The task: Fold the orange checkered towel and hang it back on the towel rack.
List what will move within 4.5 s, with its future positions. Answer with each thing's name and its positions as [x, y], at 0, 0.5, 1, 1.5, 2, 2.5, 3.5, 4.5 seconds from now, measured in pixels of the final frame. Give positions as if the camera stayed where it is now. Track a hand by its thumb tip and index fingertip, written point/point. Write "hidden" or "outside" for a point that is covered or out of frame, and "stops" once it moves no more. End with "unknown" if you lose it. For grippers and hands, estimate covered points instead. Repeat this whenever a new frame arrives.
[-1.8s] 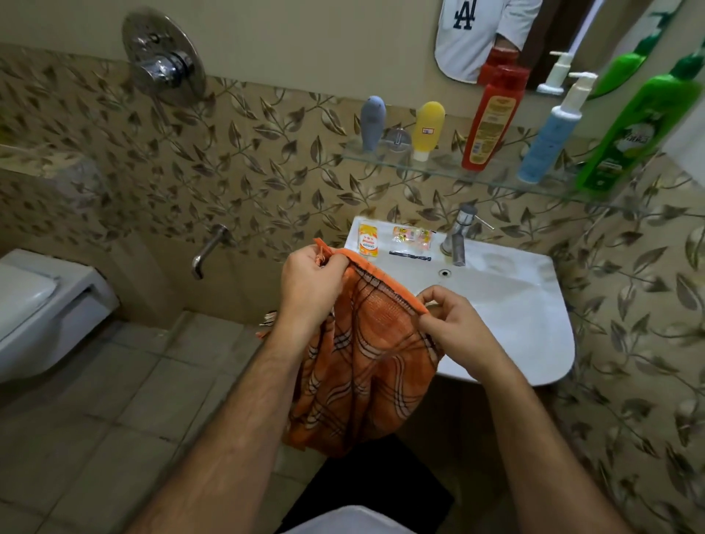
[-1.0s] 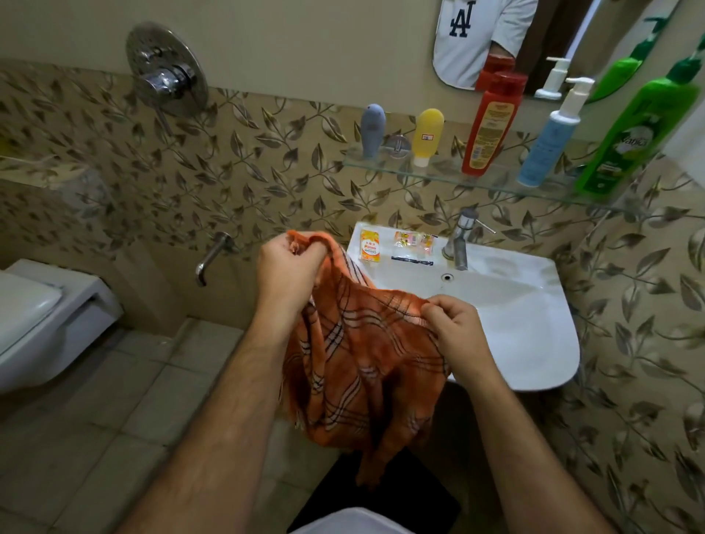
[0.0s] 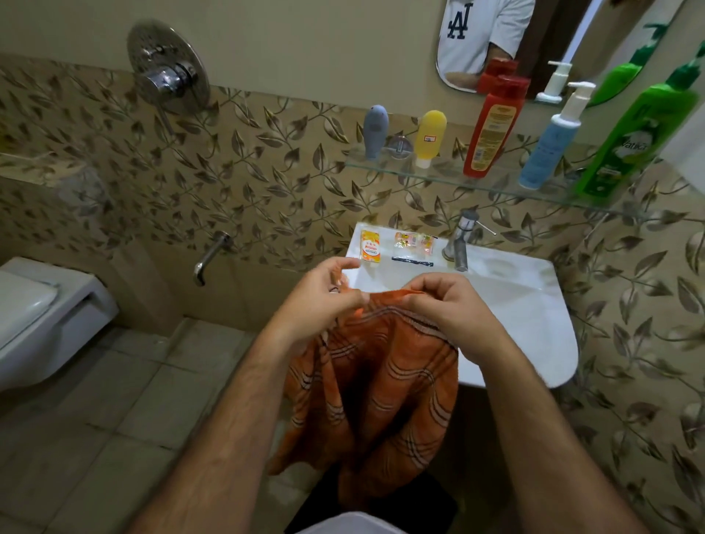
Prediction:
orange checkered towel: [374, 385] [370, 371] [372, 365] [356, 355] [366, 365] [374, 392] [355, 382] [379, 394]
left hand: [365, 298]/[364, 267] [350, 268]/[354, 275] [356, 266]/[357, 275] [316, 252]/[317, 261] [352, 294]/[344, 262] [378, 298]/[378, 308] [366, 277]/[359, 259] [385, 278]/[401, 290]
right hand: [396, 299]/[395, 301] [419, 309]/[417, 306] [409, 300]/[406, 310] [454, 312]/[445, 308] [406, 286]/[401, 303] [440, 297]/[435, 298] [387, 308]/[390, 313] [385, 285]/[405, 315]

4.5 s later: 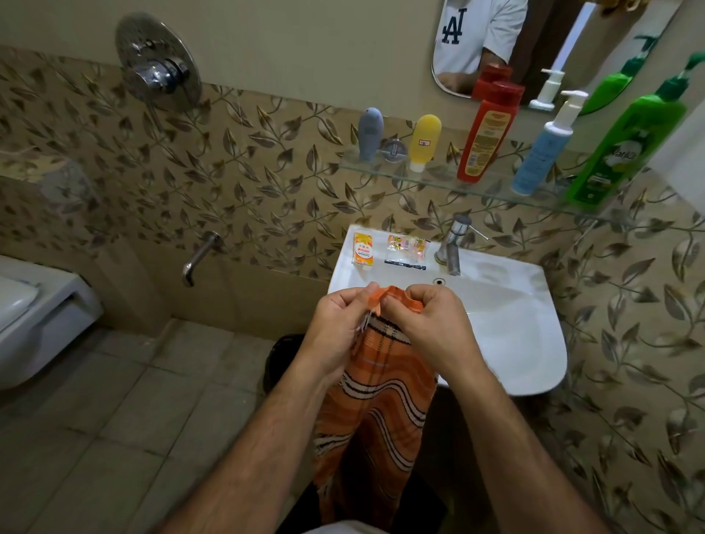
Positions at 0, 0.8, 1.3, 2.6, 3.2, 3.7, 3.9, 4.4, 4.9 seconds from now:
orange checkered towel: [372, 402] [364, 386] [353, 393] [433, 427] [406, 439] [377, 422] [378, 424] [404, 433] [398, 463]
left hand: [379, 284]/[396, 296] [381, 295]/[378, 288] [386, 286]/[384, 284] [389, 240]/[381, 238] [383, 234]/[373, 226] [339, 225]/[332, 224] [311, 223]/[304, 223] [353, 269]/[339, 272] [441, 361]/[430, 356]
right hand: [379, 291]/[399, 322] [368, 295]/[373, 321] [377, 310]/[390, 301] [465, 402]/[469, 400] [457, 412]/[470, 412] [438, 417]/[451, 432] [453, 403]/[453, 417] [476, 353]/[474, 379] [445, 363]/[450, 367]

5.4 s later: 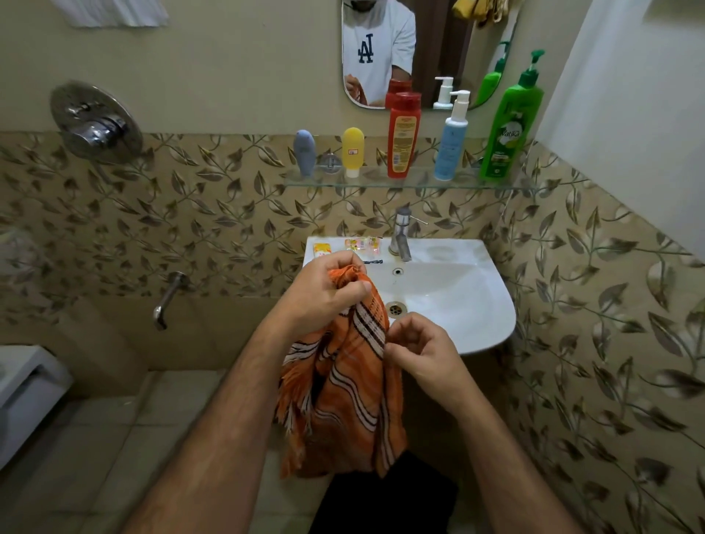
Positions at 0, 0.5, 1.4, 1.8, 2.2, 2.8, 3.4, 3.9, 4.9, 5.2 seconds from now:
orange checkered towel: [346, 385] [334, 369] [328, 386] [320, 388] [333, 399] [335, 382] [321, 374] [315, 375] [323, 377] [312, 372]
left hand: [370, 282]/[365, 284] [348, 252]/[339, 257] [345, 257]/[335, 261] [317, 258]/[311, 264] [345, 278]/[337, 281] [324, 255]/[317, 261] [325, 248]/[318, 253] [318, 245]/[311, 251] [266, 267]/[261, 271] [271, 268]/[264, 275]
right hand: [386, 348]/[390, 342] [381, 339]/[380, 339] [348, 338]/[345, 331] [367, 331]/[348, 374] [351, 311]/[358, 302] [396, 336]/[384, 328] [356, 359]/[355, 352] [335, 373]/[340, 366] [389, 354]/[390, 353] [389, 365]/[378, 362]

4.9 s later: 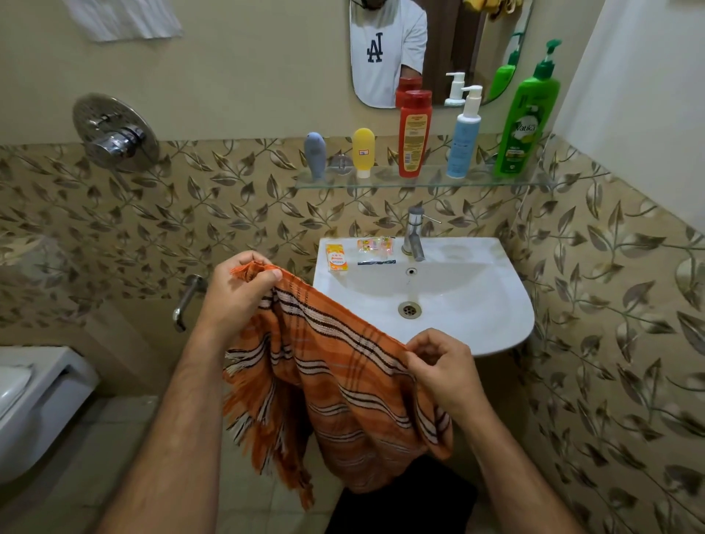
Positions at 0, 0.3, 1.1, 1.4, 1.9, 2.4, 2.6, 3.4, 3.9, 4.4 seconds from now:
orange checkered towel: [336, 380] [325, 375] [327, 396] [335, 397] [359, 396] [371, 424] [368, 419] [378, 414] [383, 416] [376, 386]
left hand: [278, 271]/[273, 275] [283, 272]/[276, 278] [286, 296]/[276, 299] [281, 295]/[274, 300] [329, 317]/[313, 276] [388, 323]/[379, 328] [376, 306]/[371, 315] [384, 306]/[384, 317] [383, 298]/[377, 310] [387, 286]/[384, 296]
right hand: [403, 356]/[403, 356] [403, 367]/[391, 364] [419, 360]/[409, 355] [422, 353]/[416, 353] [399, 318]/[395, 332] [390, 331]/[398, 321] [404, 346]/[404, 344] [401, 313]/[393, 319] [403, 354]/[411, 318] [398, 327]/[415, 328]

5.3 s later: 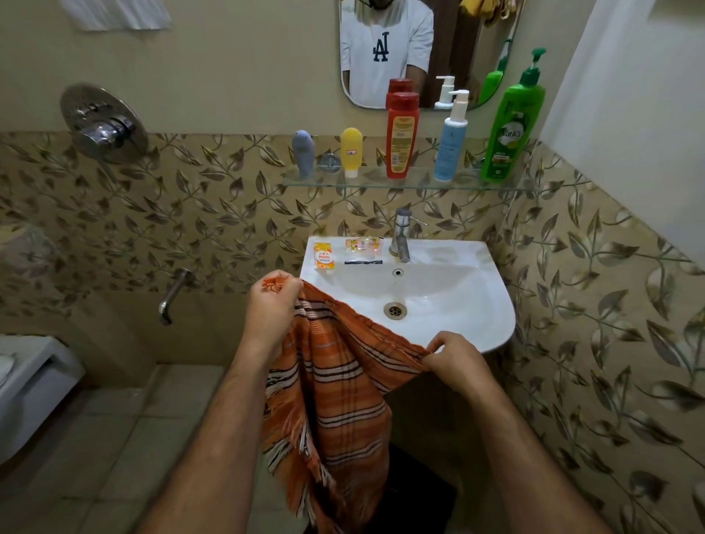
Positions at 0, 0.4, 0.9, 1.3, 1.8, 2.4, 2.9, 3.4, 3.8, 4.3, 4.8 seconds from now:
orange checkered towel: [333, 396] [332, 368] [333, 387] [336, 380] [356, 387] [376, 417] [353, 413] [379, 419] [385, 425] [365, 408] [373, 411]
left hand: [299, 282]/[300, 291] [278, 286]/[278, 301] [275, 282]/[278, 292] [276, 281]/[279, 291] [301, 285]/[287, 285] [358, 310]/[354, 292] [368, 310]/[375, 316] [378, 322]/[378, 346] [388, 339]/[373, 352] [373, 308]/[384, 326] [384, 321]/[388, 331]
right hand: [419, 357]/[429, 356] [424, 341]/[411, 340] [419, 333]/[431, 343] [437, 325]/[429, 318] [430, 309]/[423, 304] [369, 335]/[361, 320] [382, 318]/[376, 320] [369, 348]/[387, 321] [375, 337]/[394, 319] [373, 322]/[394, 312] [381, 321]/[390, 309]

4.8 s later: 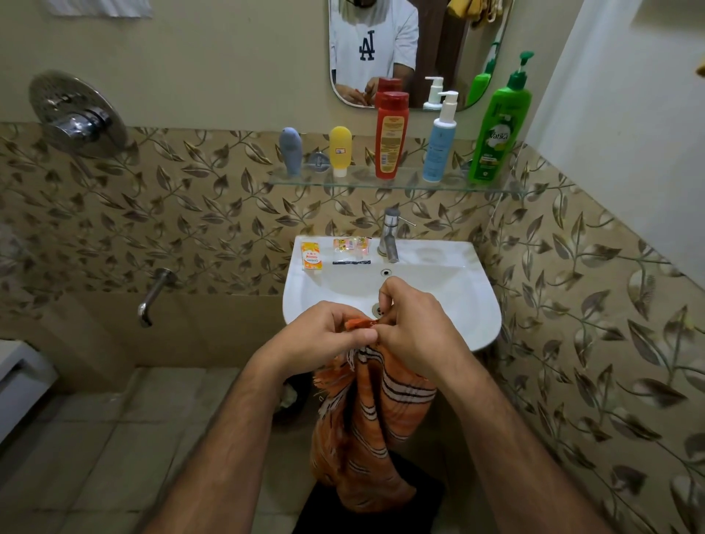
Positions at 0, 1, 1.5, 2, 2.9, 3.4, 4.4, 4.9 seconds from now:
orange checkered towel: [366, 416] [347, 359] [342, 365] [326, 388] [329, 356] [324, 328] [403, 229] [424, 202]
left hand: [377, 324]/[381, 334] [311, 247]/[327, 263] [298, 257]/[313, 271] [242, 274]/[255, 285] [211, 257]/[225, 263] [191, 178]/[216, 198] [290, 47]/[329, 72] [338, 176]/[395, 188]
right hand: [374, 324]/[383, 312] [405, 371]/[419, 373] [440, 357]/[441, 351] [437, 363]/[436, 366] [433, 284]/[424, 281] [446, 198]/[433, 204] [458, 92]/[432, 86] [469, 16]/[462, 15]

